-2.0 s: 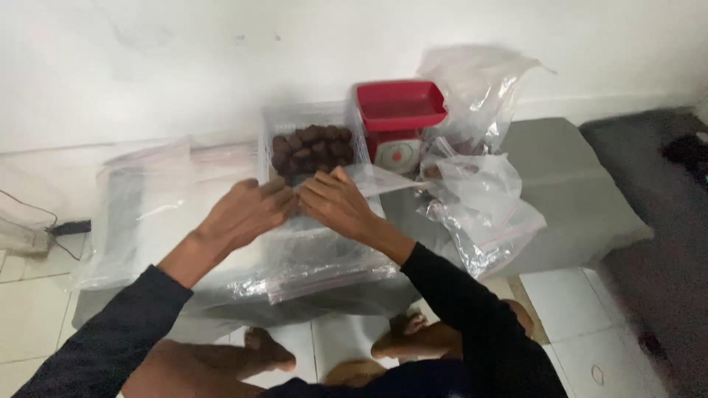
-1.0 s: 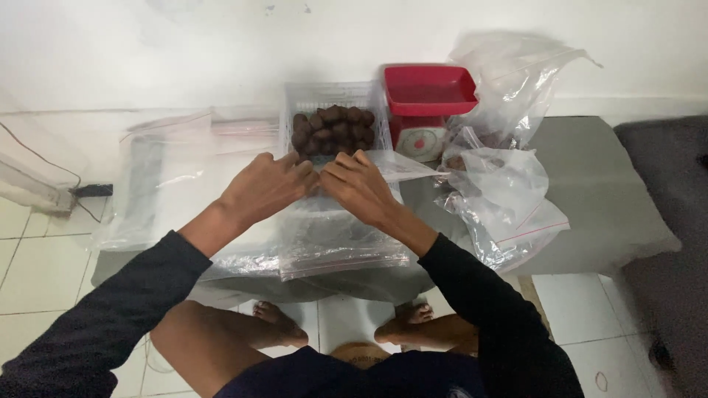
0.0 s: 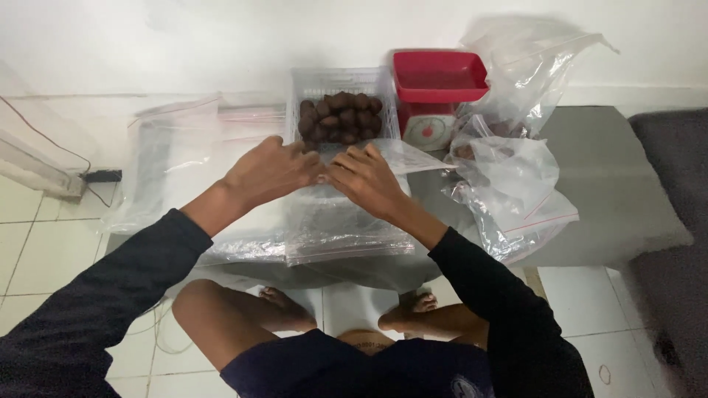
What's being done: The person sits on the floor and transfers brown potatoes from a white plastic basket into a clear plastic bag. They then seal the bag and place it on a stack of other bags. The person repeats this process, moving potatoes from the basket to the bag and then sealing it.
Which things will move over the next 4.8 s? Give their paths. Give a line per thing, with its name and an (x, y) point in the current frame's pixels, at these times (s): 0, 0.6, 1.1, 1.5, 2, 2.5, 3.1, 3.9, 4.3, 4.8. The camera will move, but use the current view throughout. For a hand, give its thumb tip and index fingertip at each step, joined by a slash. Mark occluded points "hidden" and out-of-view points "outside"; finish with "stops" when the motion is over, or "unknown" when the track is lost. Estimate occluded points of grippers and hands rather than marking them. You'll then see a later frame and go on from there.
clear zip plastic bag: (393, 166) (393, 165) (393, 165) (394, 162) (396, 165) (397, 164) (348, 165) (355, 171) (351, 163) (350, 165)
left hand: (288, 167)/(298, 174) (289, 169)/(295, 175) (290, 168)/(297, 174) (289, 157)/(295, 165) (294, 173)/(296, 178) (310, 173)/(304, 173) (293, 182)/(301, 187) (325, 170)/(327, 158) (314, 168)/(323, 168) (308, 176)/(312, 178)
right hand: (325, 172)/(332, 176) (321, 171)/(328, 169) (322, 167)/(332, 171) (321, 158)/(336, 163) (321, 170)/(333, 174) (330, 167)/(340, 176) (335, 174)/(344, 181) (344, 149)/(353, 158) (351, 162)/(357, 166) (367, 164)/(374, 169)

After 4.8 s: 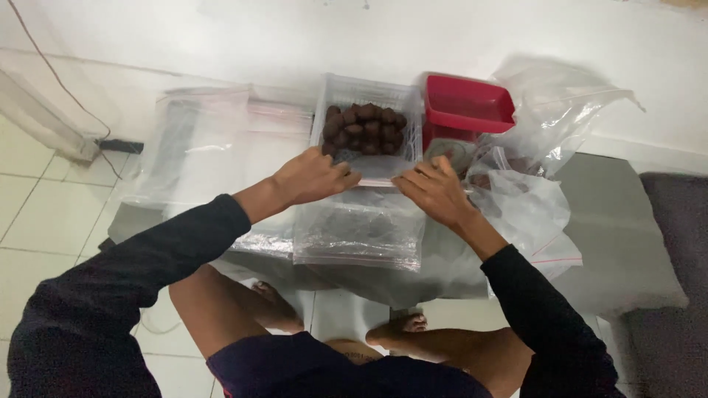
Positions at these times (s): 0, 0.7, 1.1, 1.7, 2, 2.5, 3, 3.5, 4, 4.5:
clear zip plastic bag: (377, 176) (382, 178) (387, 180) (374, 186) (372, 187) (371, 198) (370, 202) stops
left hand: (333, 179)/(337, 182) (322, 177)/(327, 183) (318, 178)/(321, 185) (314, 197)/(313, 198) (328, 221)/(317, 203) (385, 158)/(372, 152) (367, 184)/(381, 165) (353, 187)/(377, 175) (374, 173)/(368, 165) (382, 199)/(378, 178)
right hand: (395, 177)/(400, 183) (429, 187)/(431, 189) (441, 193)/(443, 192) (446, 212)/(457, 217) (446, 207)/(456, 219) (436, 223)/(443, 223) (371, 132)/(373, 136) (354, 156)/(363, 154) (381, 172)/(376, 168) (373, 209)/(376, 186)

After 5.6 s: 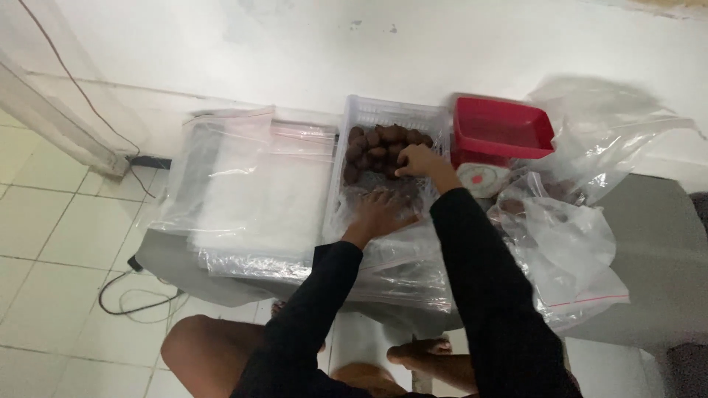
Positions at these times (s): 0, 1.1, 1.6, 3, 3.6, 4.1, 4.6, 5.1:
clear zip plastic bag: (389, 232) (379, 238) (387, 238) (398, 240) (398, 243) (384, 236) (378, 241) (377, 247)
brown potato: hidden (394, 172) (389, 167) (470, 122) stops
left hand: (419, 221)/(407, 197) (409, 219)/(404, 201) (416, 216)/(405, 197) (415, 220)/(405, 202) (412, 221)/(404, 201) (411, 221)/(398, 204) (390, 221)/(387, 213) (393, 227)/(383, 206)
right hand: (391, 173)/(397, 164) (388, 178)/(399, 178) (381, 174)/(393, 158) (466, 130)/(472, 115) (475, 118)/(482, 107) (357, 161)/(365, 152) (340, 171)/(363, 177) (341, 172)/(358, 179)

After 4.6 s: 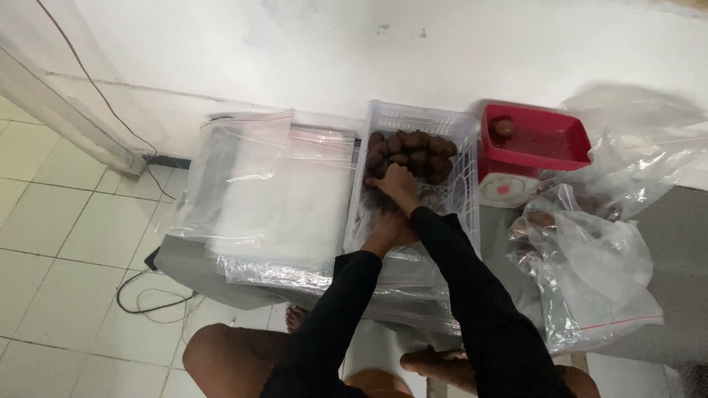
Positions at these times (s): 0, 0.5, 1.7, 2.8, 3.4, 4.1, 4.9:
clear zip plastic bag: (403, 249) (402, 255) (408, 249) (410, 253) (407, 253) (421, 252) (424, 251)
brown potato: (373, 182) (373, 180) (375, 183) (378, 182) (384, 178) (480, 121) (530, 129)
left hand: (415, 229)/(412, 220) (420, 235)/(408, 212) (413, 226)/(411, 206) (406, 227)/(409, 208) (417, 220)/(412, 211) (444, 235)/(430, 208) (444, 231)/(432, 211)
right hand: (365, 177)/(389, 183) (366, 177)/(383, 185) (373, 174)/(385, 185) (368, 179)/(387, 180) (374, 182)/(387, 169) (477, 129)/(482, 118) (529, 130)/(542, 130)

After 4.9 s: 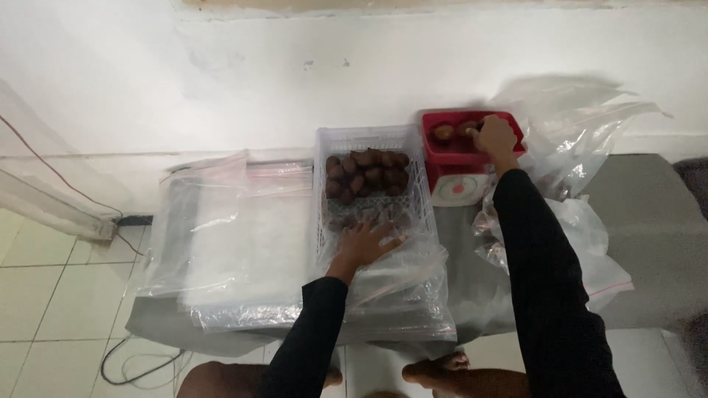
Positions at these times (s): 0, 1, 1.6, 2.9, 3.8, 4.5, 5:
clear zip plastic bag: (389, 263) (384, 265) (376, 266) (386, 263) (386, 259) (376, 268) (375, 266)
brown potato: hidden (351, 175) (340, 177) (503, 122) (489, 132) (483, 130) (483, 130)
left hand: (403, 240)/(391, 222) (405, 237)/(393, 220) (397, 238)/(387, 219) (401, 239)/(391, 223) (401, 236)/(390, 222) (401, 239)/(391, 223) (386, 240)/(382, 224)
right hand: (468, 130)/(481, 128) (347, 177)/(349, 164) (337, 196)/(331, 178) (508, 127)/(510, 114) (496, 127)/(501, 123) (354, 186)/(355, 182) (354, 192)/(344, 188)

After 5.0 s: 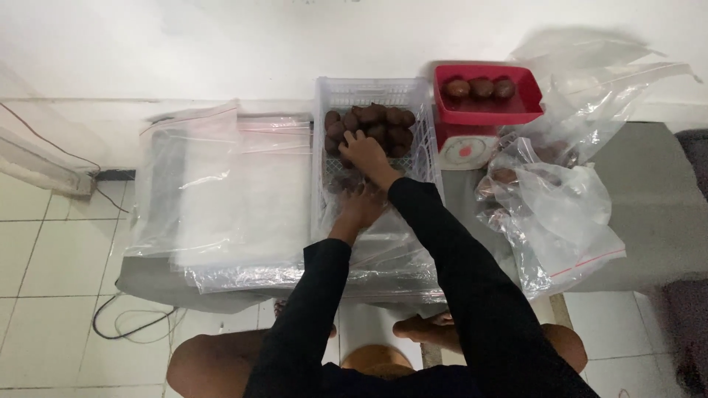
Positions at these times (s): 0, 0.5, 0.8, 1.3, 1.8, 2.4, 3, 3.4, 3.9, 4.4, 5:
clear zip plastic bag: (378, 230) (379, 231) (380, 229) (381, 226) (386, 224) (394, 230) (394, 230) (396, 228) (396, 226) (392, 230) (387, 230)
brown potato: (346, 157) (343, 159) (342, 161) (345, 158) (340, 148) (486, 87) (477, 101) (469, 105) stops
left hand: (391, 204)/(387, 187) (394, 201)/(386, 185) (394, 201)/(389, 186) (400, 200)/(389, 189) (407, 197)/(401, 180) (410, 205)/(399, 187) stops
right hand: (357, 152)/(347, 147) (349, 156)/(339, 151) (353, 162)/(337, 155) (356, 158)/(339, 149) (348, 157)/(342, 133) (464, 87)/(489, 85) (459, 107)/(492, 99) (453, 105)/(491, 86) (452, 95)/(495, 81) (403, 97)/(411, 95) (361, 150)/(359, 154)

